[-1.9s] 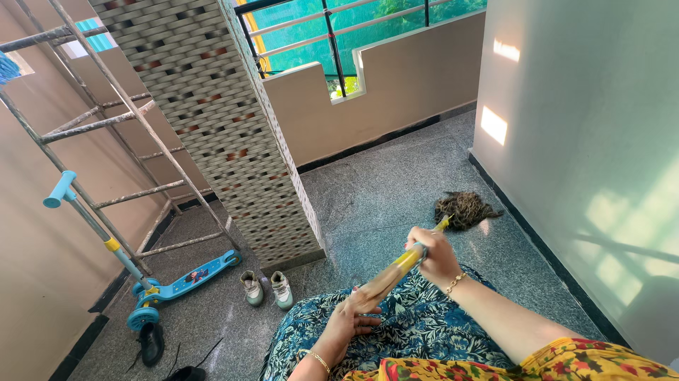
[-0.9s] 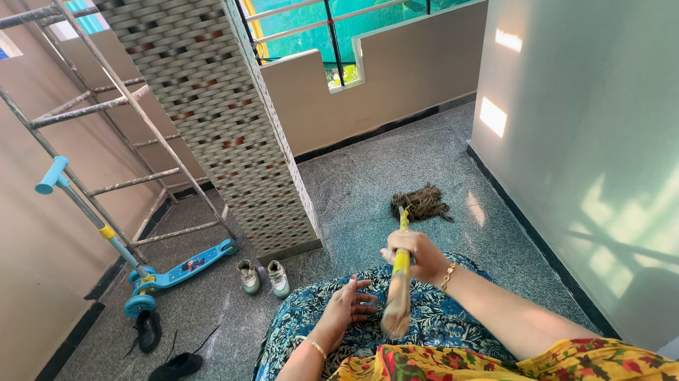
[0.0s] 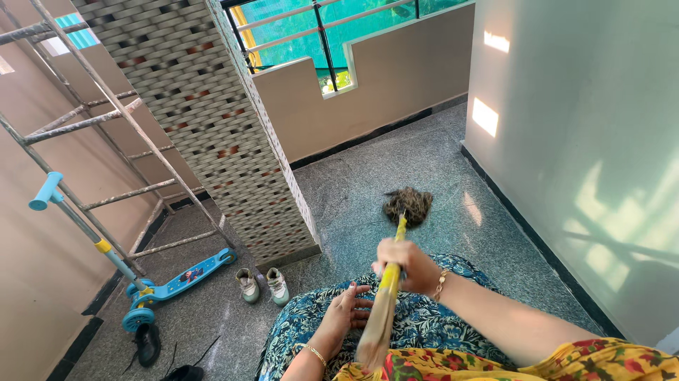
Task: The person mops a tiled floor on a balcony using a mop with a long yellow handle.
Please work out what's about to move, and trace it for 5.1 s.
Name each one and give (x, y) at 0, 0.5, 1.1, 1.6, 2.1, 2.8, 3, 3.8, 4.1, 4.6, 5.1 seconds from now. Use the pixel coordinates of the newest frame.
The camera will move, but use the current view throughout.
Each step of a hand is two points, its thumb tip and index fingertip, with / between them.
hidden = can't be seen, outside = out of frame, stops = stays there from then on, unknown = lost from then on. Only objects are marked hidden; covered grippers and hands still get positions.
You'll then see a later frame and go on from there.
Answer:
string mop with long yellow handle: (392, 275) (430, 221) (530, 202) (516, 218) (487, 197) (536, 220) (503, 211) (464, 204) (456, 207) (494, 196) (415, 228)
left hand: (353, 283)/(370, 288) (351, 284)/(369, 288) (356, 284)/(372, 289) (355, 284)/(371, 289) (353, 285)/(369, 290) (353, 286)/(368, 292) (356, 284)/(371, 290) (315, 272)/(343, 271) (308, 274)/(337, 271) (320, 275)/(344, 275) (320, 277)/(344, 277)
right hand: (375, 271)/(389, 270) (409, 214)/(422, 221) (578, 180)/(587, 187) (562, 197)/(567, 204) (523, 164)/(537, 171) (583, 199)/(589, 203) (524, 197)/(522, 199) (480, 186)/(479, 194) (467, 198)/(466, 201) (519, 168)/(533, 169) (417, 229)/(412, 225)

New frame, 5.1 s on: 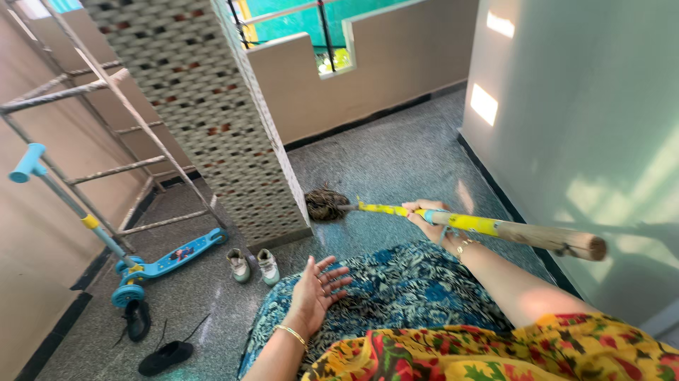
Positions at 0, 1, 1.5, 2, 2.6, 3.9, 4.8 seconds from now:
string mop with long yellow handle: (408, 213) (404, 226) (419, 217) (422, 208) (424, 213) (445, 193) (425, 210)
left hand: (310, 258)/(335, 259) (330, 263)/(348, 268) stops
right hand: (410, 214)/(405, 209) (385, 221)/(387, 224) (404, 212)/(410, 216) (409, 201)/(408, 207) (418, 206)/(418, 209) (459, 165)/(458, 177) (404, 195)/(415, 209)

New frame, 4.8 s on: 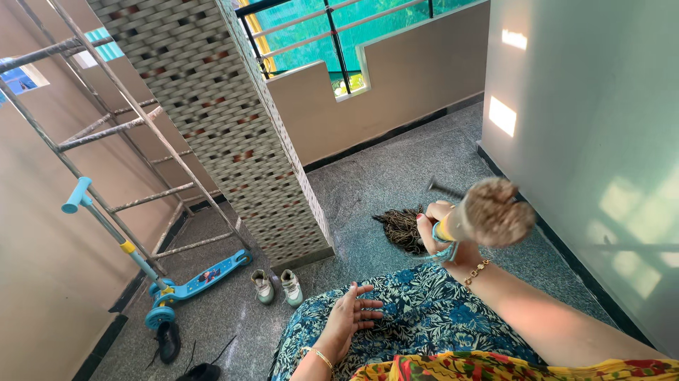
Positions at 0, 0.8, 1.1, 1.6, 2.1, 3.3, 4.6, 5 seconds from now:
string mop with long yellow handle: (443, 230) (434, 244) (437, 252) (411, 265) (450, 247) (477, 220) (472, 214) (514, 207)
right hand: (421, 215)/(433, 229) (414, 229)/(426, 234) (419, 236)/(430, 243) (401, 245)/(412, 250) (435, 241)/(449, 250) (457, 205)/(465, 202) (457, 206)/(462, 202) (497, 199)/(501, 204)

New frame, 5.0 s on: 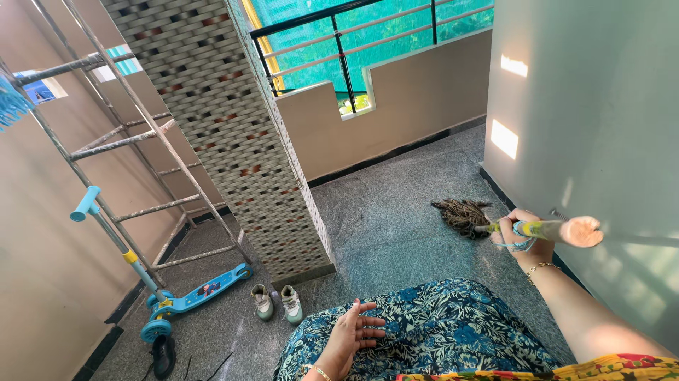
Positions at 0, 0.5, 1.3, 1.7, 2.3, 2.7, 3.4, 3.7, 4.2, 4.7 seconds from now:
string mop with long yellow handle: (517, 228) (508, 220) (520, 212) (491, 236) (542, 224) (573, 240) (584, 255) (529, 233) (476, 237) (459, 237)
right hand: (500, 219)/(504, 224) (485, 212)/(492, 218) (496, 206)/(501, 221) (473, 227)/(479, 236) (575, 200)/(579, 207) (603, 226)/(606, 231) (624, 249)/(634, 256) (556, 223)/(551, 222) (498, 230)/(495, 231) (445, 235)/(450, 248)

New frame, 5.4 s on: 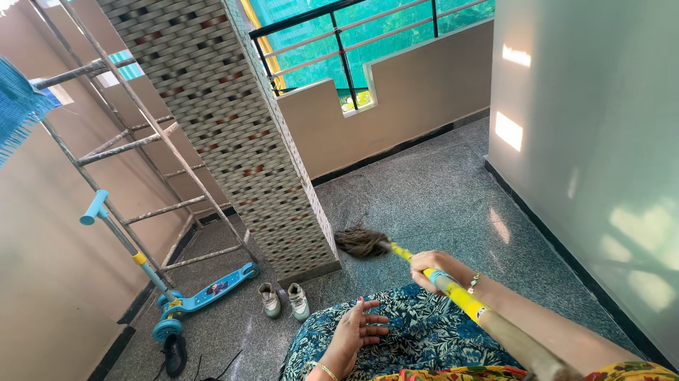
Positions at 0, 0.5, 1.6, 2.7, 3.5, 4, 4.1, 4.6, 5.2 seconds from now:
string mop with long yellow handle: (430, 273) (514, 229) (541, 221) (456, 248) (429, 276) (484, 236) (495, 229) (483, 225) (449, 239)
right hand: (414, 275)/(424, 278) (498, 226)/(499, 227) (556, 207)/(555, 214) (438, 253)/(439, 246) (414, 280)/(425, 280) (468, 237)/(472, 235) (472, 227)/(472, 224) (493, 208)/(488, 215) (453, 228)/(452, 229)

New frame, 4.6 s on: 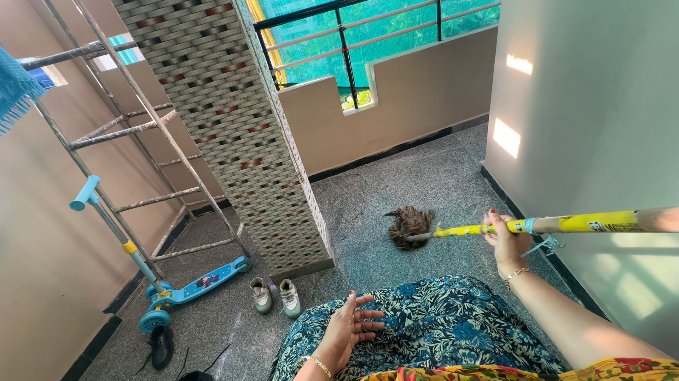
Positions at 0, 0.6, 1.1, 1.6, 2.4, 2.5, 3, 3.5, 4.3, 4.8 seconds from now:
string mop with long yellow handle: (483, 229) (449, 241) (435, 265) (446, 257) (440, 264) (455, 257) (456, 250) (441, 252) (402, 308) (447, 261)
right hand: (493, 212)/(488, 219) (453, 231)/(451, 231) (412, 269)/(414, 269) (423, 259)/(424, 260) (429, 267)/(432, 259) (440, 262)/(442, 255) (437, 250)/(442, 248) (425, 257)/(425, 255) (388, 313)/(402, 311) (429, 259)/(434, 262)

